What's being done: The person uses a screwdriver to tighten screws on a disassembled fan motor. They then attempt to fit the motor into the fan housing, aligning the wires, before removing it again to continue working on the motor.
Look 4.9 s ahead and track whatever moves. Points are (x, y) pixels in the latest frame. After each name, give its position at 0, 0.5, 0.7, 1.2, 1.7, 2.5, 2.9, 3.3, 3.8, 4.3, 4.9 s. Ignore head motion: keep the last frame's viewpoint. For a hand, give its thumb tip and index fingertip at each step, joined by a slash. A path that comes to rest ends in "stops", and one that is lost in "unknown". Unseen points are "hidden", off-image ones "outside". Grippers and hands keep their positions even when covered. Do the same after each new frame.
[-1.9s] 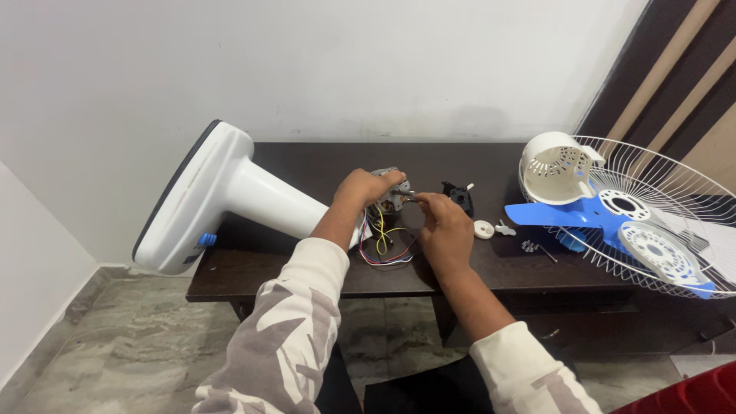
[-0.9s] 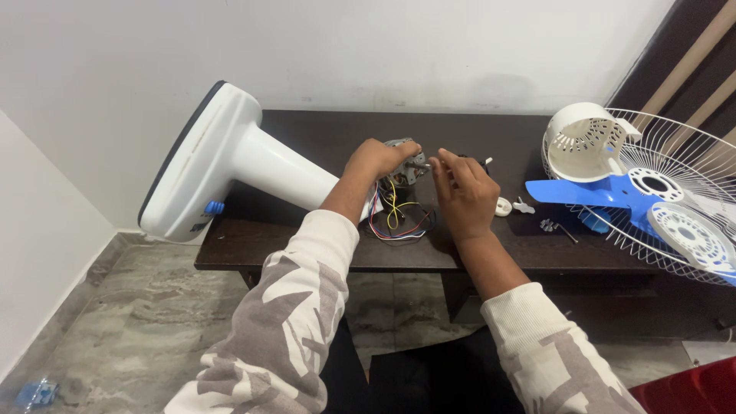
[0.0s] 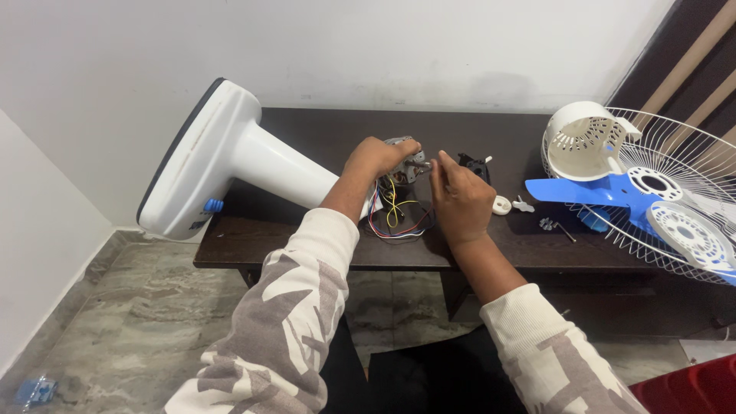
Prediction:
left hand: (418, 148)/(388, 159) (420, 150)/(386, 156) (421, 149)/(385, 156) (419, 149)/(377, 150) stops
right hand: (434, 162)/(441, 154) (435, 166)/(442, 150) (435, 167)/(443, 148) (442, 168)/(460, 148) (442, 173)/(438, 172) (433, 177)/(436, 170) (433, 179)/(440, 174) (431, 182)/(439, 182) (440, 177)/(445, 183) (430, 181)/(435, 185) (435, 182)/(442, 184)

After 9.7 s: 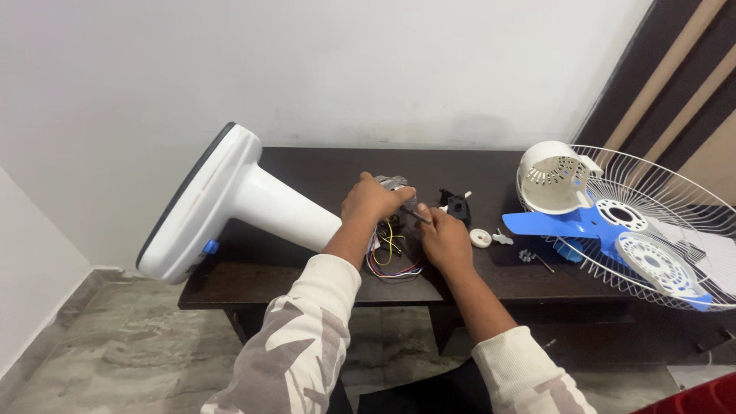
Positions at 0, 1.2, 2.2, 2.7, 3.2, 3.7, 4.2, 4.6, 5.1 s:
right hand: (423, 211)/(426, 226) (432, 217)/(426, 217) (422, 222)/(425, 222) (415, 225)/(420, 219) (424, 220)/(429, 224) (429, 215)/(428, 220) (423, 220)/(424, 220) stops

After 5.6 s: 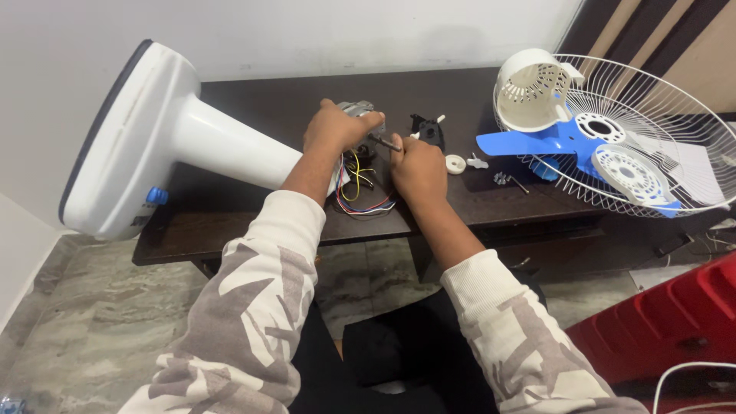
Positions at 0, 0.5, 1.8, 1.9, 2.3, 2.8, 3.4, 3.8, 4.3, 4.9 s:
white fan base with stand: (168, 135) (168, 135) (168, 135) (168, 135) (168, 135) (177, 119) (214, 79) (225, 81) stops
metal fan motor with wires: (360, 127) (360, 127) (365, 131) (364, 130) (364, 132) (369, 135) (374, 132) (375, 130) (372, 134) (374, 140)
left hand: (381, 121)/(328, 113) (379, 117)/(328, 113) (382, 120)/(334, 119) (382, 120)/(335, 120) (382, 121)/(341, 125) (388, 129)/(348, 118) (389, 147)/(368, 106) (391, 148)/(359, 102) (371, 157)/(346, 133) (358, 165)/(349, 130)
right hand: (393, 138)/(400, 153) (397, 140)/(402, 151) (387, 146)/(393, 141) (387, 147)/(394, 142) (387, 149)/(393, 142) (389, 156)/(397, 147) (386, 163)/(401, 163) (389, 160)/(402, 163) (389, 161)/(402, 151) (386, 167)/(403, 120)

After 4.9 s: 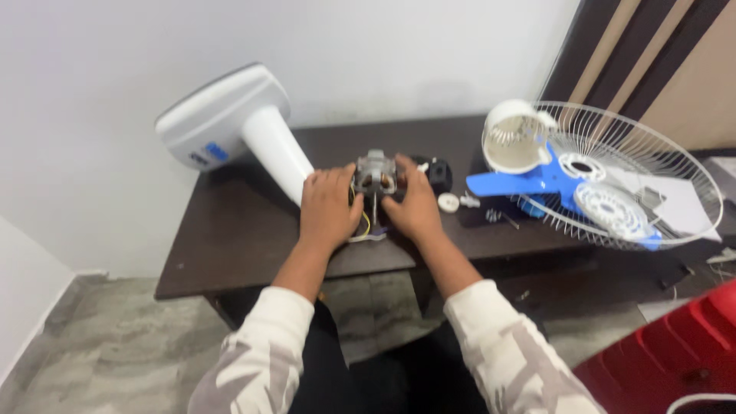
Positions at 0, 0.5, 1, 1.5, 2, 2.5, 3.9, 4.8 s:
white fan base with stand: (245, 128) (245, 128) (247, 125) (255, 128) (265, 122) (237, 136) (176, 162) (155, 161)
metal fan motor with wires: (375, 175) (372, 167) (369, 169) (365, 172) (356, 170) (352, 172) stops
left hand: (361, 197)/(352, 167) (345, 202)/(351, 171) (297, 170)/(261, 165) (316, 178)/(265, 166) (312, 176)/(272, 170) (285, 168)/(294, 165) (293, 173)/(281, 160) (286, 165)/(267, 156)
right hand: (387, 199)/(400, 156) (388, 200)/(398, 158) (382, 204)/(398, 160) (374, 209)/(387, 160) (368, 210)/(391, 159) (362, 206)/(388, 165) (362, 205)/(378, 153) (370, 201)/(381, 156)

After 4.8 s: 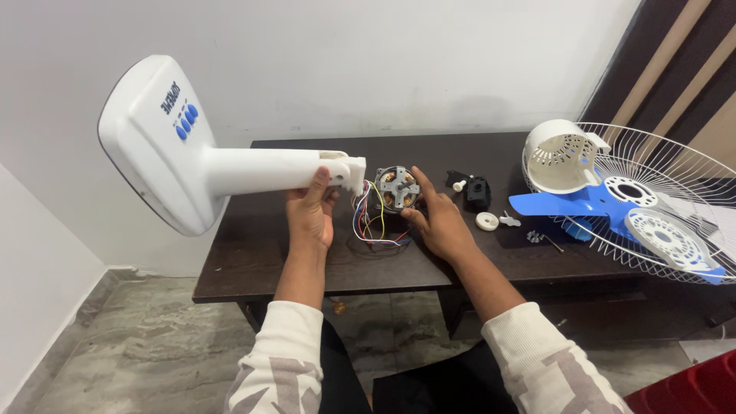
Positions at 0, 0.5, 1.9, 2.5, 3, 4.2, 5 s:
white fan base with stand: (201, 161) (202, 166) (231, 153) (238, 151) (246, 145) (275, 137) (283, 132)
metal fan motor with wires: (397, 189) (399, 163) stops
small thin screwdriver: hidden hidden (473, 246) (410, 213) (361, 188) (370, 196) (372, 195)
left hand: (324, 171)/(305, 161) (316, 167)/(306, 164) (331, 172)/(325, 164) (339, 176)/(330, 167) (341, 176)/(333, 168) (357, 185)/(339, 174) (360, 187)/(341, 173)
right hand: (404, 212)/(418, 168) (410, 215)/(417, 212) (480, 260)/(479, 246) (363, 200)/(368, 201) (375, 199)/(376, 201) stops

